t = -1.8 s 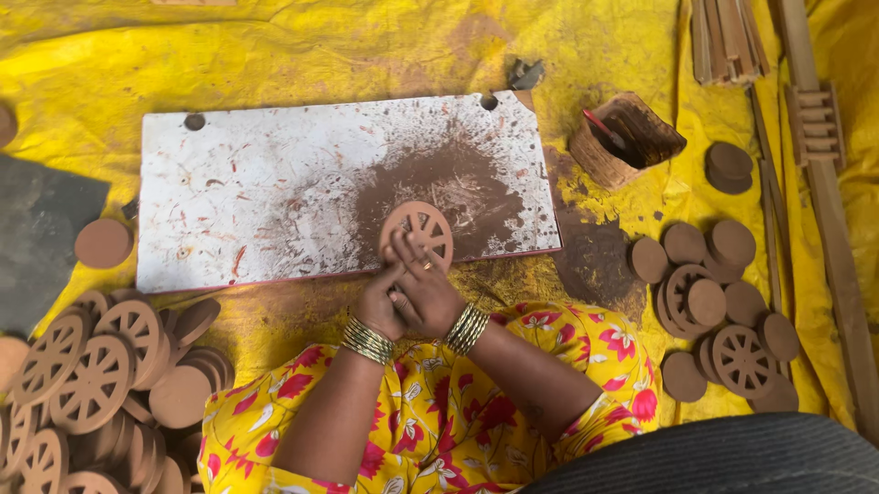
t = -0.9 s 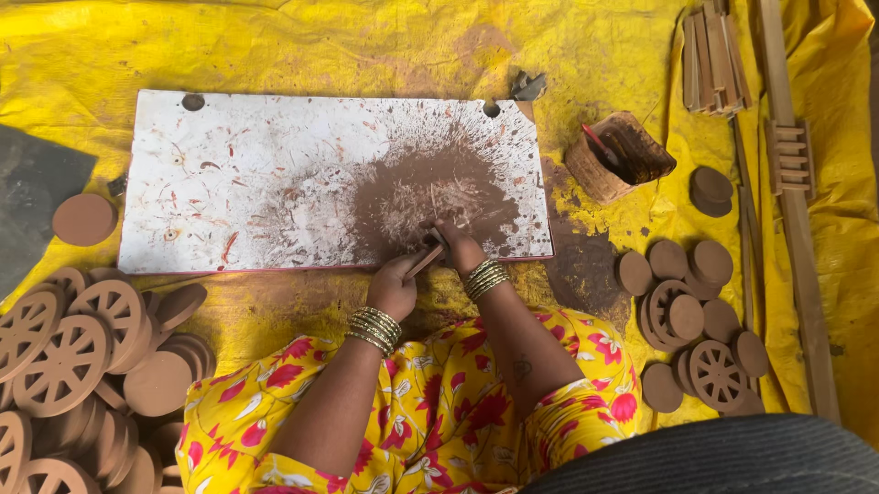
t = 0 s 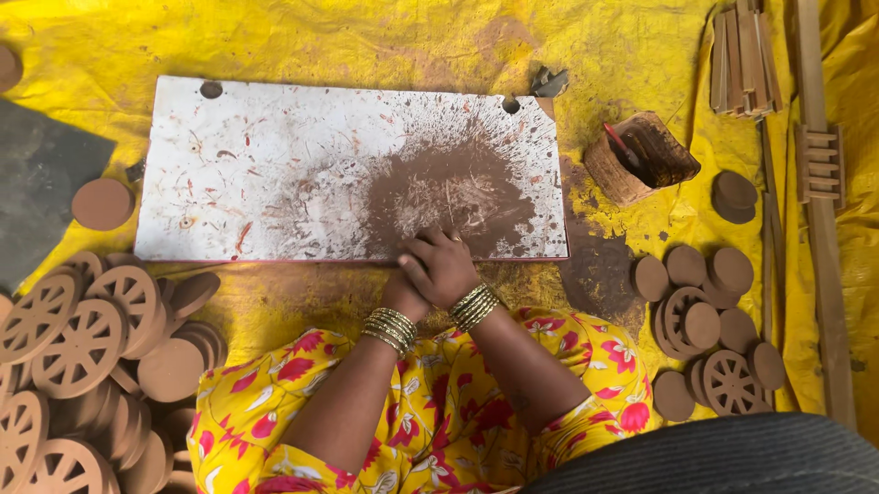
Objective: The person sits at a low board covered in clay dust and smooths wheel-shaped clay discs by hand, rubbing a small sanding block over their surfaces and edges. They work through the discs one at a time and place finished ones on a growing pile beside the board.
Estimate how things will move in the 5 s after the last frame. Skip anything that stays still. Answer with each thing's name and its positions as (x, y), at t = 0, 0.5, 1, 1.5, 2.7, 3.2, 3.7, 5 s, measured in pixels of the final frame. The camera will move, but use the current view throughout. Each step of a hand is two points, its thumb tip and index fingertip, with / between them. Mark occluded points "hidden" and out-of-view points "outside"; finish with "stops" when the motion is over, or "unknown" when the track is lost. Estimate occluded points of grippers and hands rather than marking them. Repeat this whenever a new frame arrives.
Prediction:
brown spoked wheel: (416, 263) (431, 267) (435, 262) (429, 259) (419, 260) (420, 261) (424, 259) (407, 256)
left hand: (435, 280)/(435, 267) (434, 272)/(437, 258) (431, 271)/(436, 252) (431, 267)/(432, 244) (425, 271)/(424, 259) (406, 231)/(414, 229) (412, 241)/(420, 229) (414, 252)/(415, 243)
right hand: (413, 251)/(414, 238) (438, 224)/(431, 219) (440, 220)/(426, 216) (430, 222)/(414, 221) (415, 229)/(404, 222) (427, 229)/(425, 221) (447, 228)/(446, 218) (405, 230)/(397, 218)

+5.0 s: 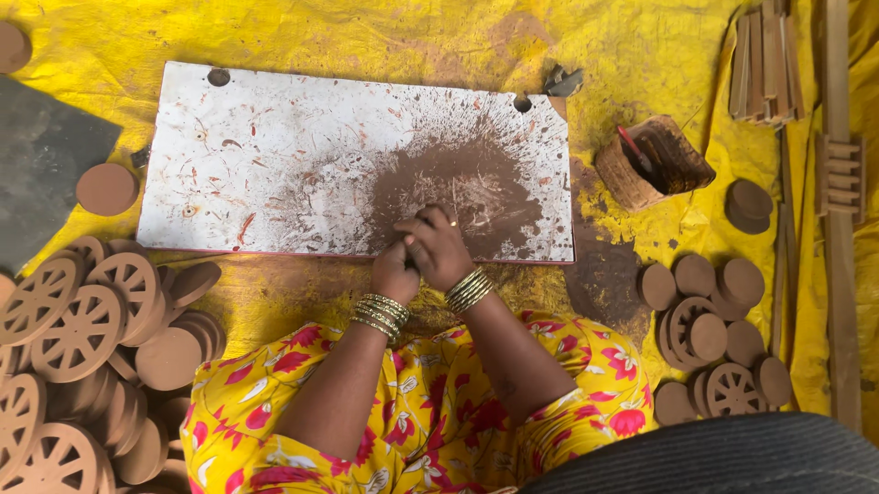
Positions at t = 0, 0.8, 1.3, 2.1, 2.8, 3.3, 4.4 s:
brown spoked wheel: (411, 252) (433, 247) (411, 255) (429, 248) (428, 253) (430, 246) (421, 250)
left hand: (418, 249)/(419, 241) (426, 256)/(430, 230) (415, 257)/(416, 241) (431, 259)/(430, 236) (437, 262)/(434, 236) (428, 259)/(429, 227) (425, 256)/(427, 242)
right hand: (409, 227)/(402, 215) (439, 204)/(418, 200) (409, 223)/(400, 212) (433, 206)/(421, 203) (432, 213)/(426, 201) (438, 205)/(422, 203) (425, 215)/(413, 211)

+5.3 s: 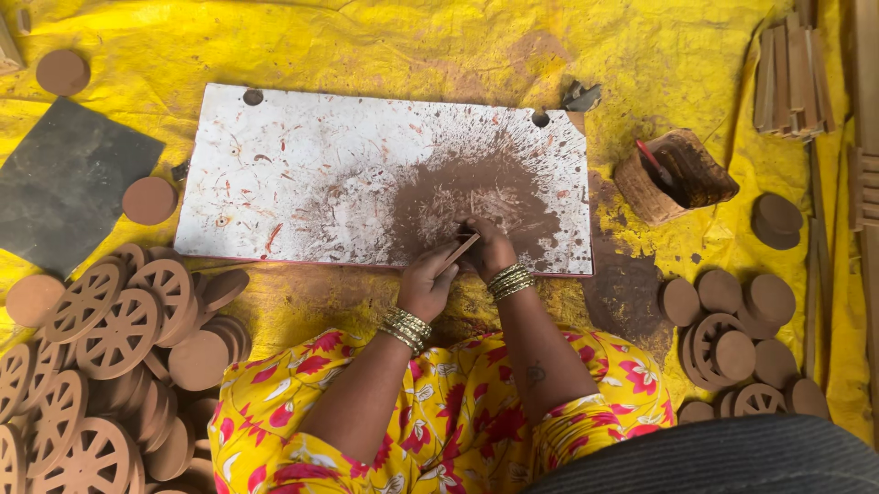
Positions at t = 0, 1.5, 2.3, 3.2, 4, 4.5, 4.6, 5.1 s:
brown spoked wheel: (456, 254) (431, 266) (441, 274) (434, 276) (423, 270) (415, 266) (412, 265) (421, 273)
small grey sandpaper piece: (468, 235) (483, 241) (482, 256) (462, 255) (422, 281) (414, 298) (411, 296) (421, 285)
left hand: (453, 266)/(454, 243) (402, 246)/(434, 234) (410, 255)/(442, 244) (402, 259)/(433, 249) (393, 251)/(423, 241) (385, 249)/(413, 235) (380, 251)/(410, 239) (392, 256)/(419, 248)
right hand: (467, 214)/(452, 215) (487, 254)/(484, 233) (478, 256)/(475, 246) (470, 272)/(462, 266) (441, 302)/(439, 302) (443, 301)/(425, 273) (439, 305)/(417, 277) (438, 319)/(424, 287)

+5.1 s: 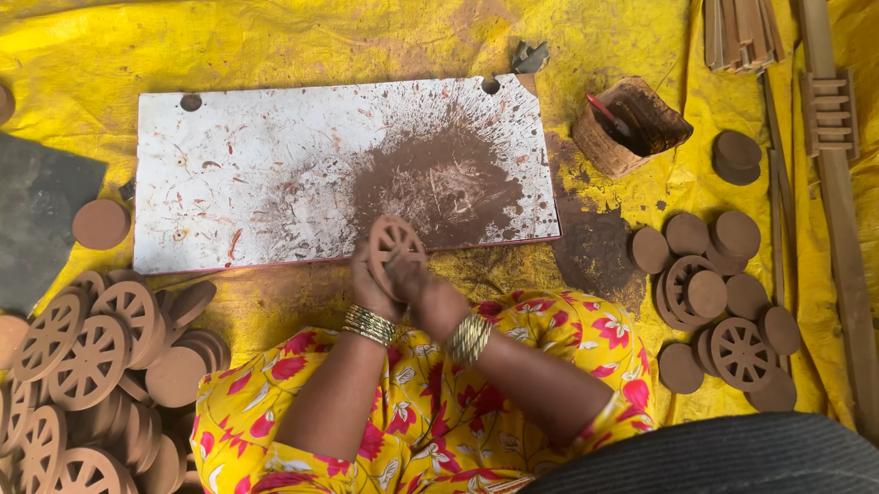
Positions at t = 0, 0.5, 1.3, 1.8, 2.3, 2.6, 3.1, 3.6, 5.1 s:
brown spoked wheel: (397, 258) (406, 263) (416, 262) (414, 263) (409, 259) (410, 265) (401, 264) (396, 262) (382, 250)
small grey sandpaper piece: (400, 269) (409, 249) hidden hidden hidden (413, 253) (415, 251) (408, 261) (382, 268)
left hand: (365, 245)/(392, 233) (379, 247)/(411, 238) (384, 240)/(415, 231) (386, 237)/(417, 241) (378, 242)/(413, 236) (385, 244)/(416, 236) (376, 246)/(402, 234) (372, 246)/(393, 228) (349, 242)/(378, 222)
right hand: (421, 300)/(403, 271) (412, 284)/(409, 235) (412, 274)/(397, 244) (410, 282)/(401, 243) (421, 286)/(394, 256) (417, 292)/(415, 257) (417, 286)/(417, 242) (417, 299)/(416, 259) (416, 299)/(388, 277)

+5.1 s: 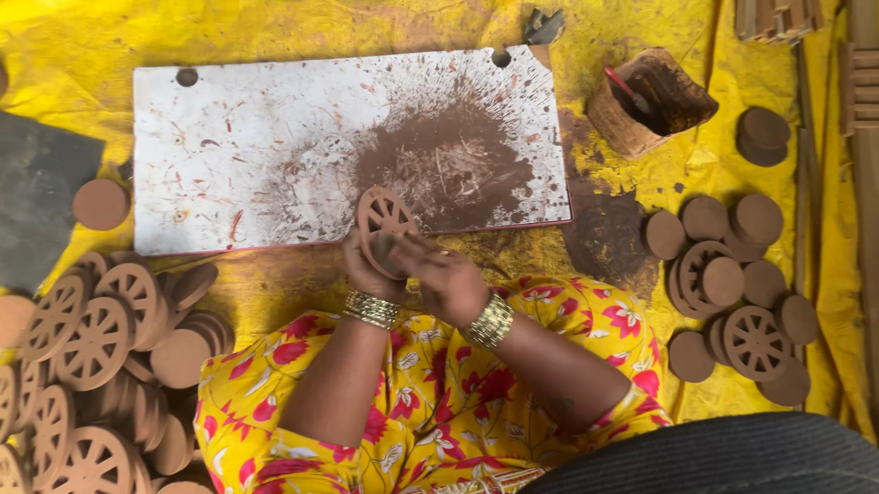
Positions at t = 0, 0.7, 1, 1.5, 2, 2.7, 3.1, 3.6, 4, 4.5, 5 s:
brown spoked wheel: (387, 232) (393, 232) (408, 242) (397, 237) (400, 239) (405, 240) (401, 237) (397, 233) (401, 228) (339, 234) (142, 488)
small grey sandpaper piece: (386, 251) (397, 265) (437, 202) (392, 308) (390, 297) (439, 214) (442, 220) (452, 210) (459, 224) (473, 209) (473, 207)
left hand: (353, 224)/(383, 204) (364, 226)/(390, 209) (373, 230)/(403, 212) (362, 224)/(392, 207) (364, 224)/(396, 207) (367, 230)/(396, 215) (361, 228)/(388, 211) (367, 220)/(389, 203) (397, 191)/(357, 210) (295, 196)/(341, 185) (124, 485)/(122, 443)
right hand: (421, 283)/(392, 260) (417, 267)/(409, 256) (452, 212)/(461, 201) (414, 285)/(407, 282) (413, 266)/(411, 262) (446, 232)/(449, 226) (442, 240)/(442, 233) (448, 229)/(453, 220) (467, 232)/(455, 219) (457, 218)/(459, 187) (463, 209)/(465, 194)

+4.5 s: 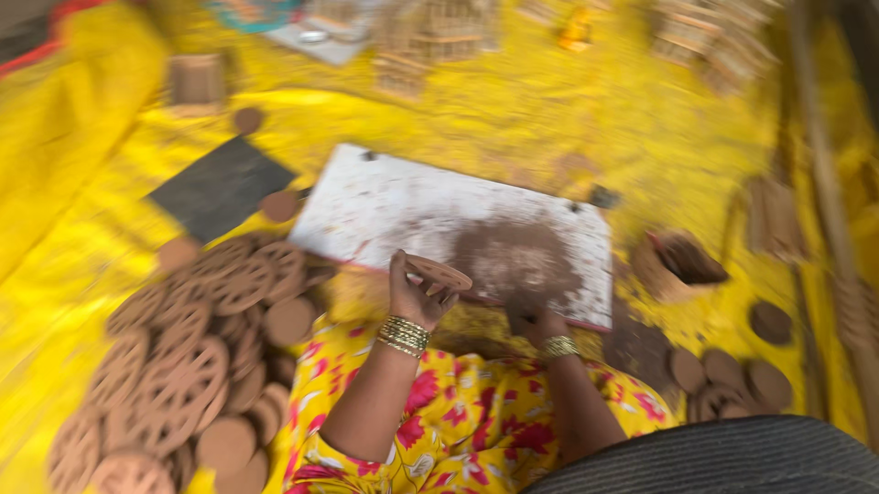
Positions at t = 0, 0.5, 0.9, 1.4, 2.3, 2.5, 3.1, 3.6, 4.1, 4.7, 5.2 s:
brown spoked wheel: (437, 272) (185, 426) (109, 416) (75, 419) stops
small grey sandpaper piece: (521, 313) (517, 317) (521, 320) (512, 328) outside outside outside hidden hidden (523, 371) (509, 317)
brown spoked wheel: (722, 406) (722, 406) (722, 406) (722, 406) (722, 406) (722, 406) (819, 483) outside (758, 486) (513, 330) (464, 269)
left hand: (397, 249)/(427, 257) (142, 438)/(163, 397) (101, 414)/(115, 391) (177, 377)/(184, 358) (315, 280)/(324, 266) (419, 307)/(433, 297) (411, 308)/(414, 299) (467, 307)/(468, 299) (506, 319)/(505, 305) (473, 306)/(507, 317) (444, 255)/(458, 266)
right hand: (506, 315)/(513, 293) (509, 314)/(512, 305) (514, 319)/(517, 310) (507, 329)/(512, 322) outside outside (675, 485)/outside (701, 485)/(738, 493) (708, 445)/(725, 453) (513, 382)/(517, 360) (521, 294)/(516, 295)

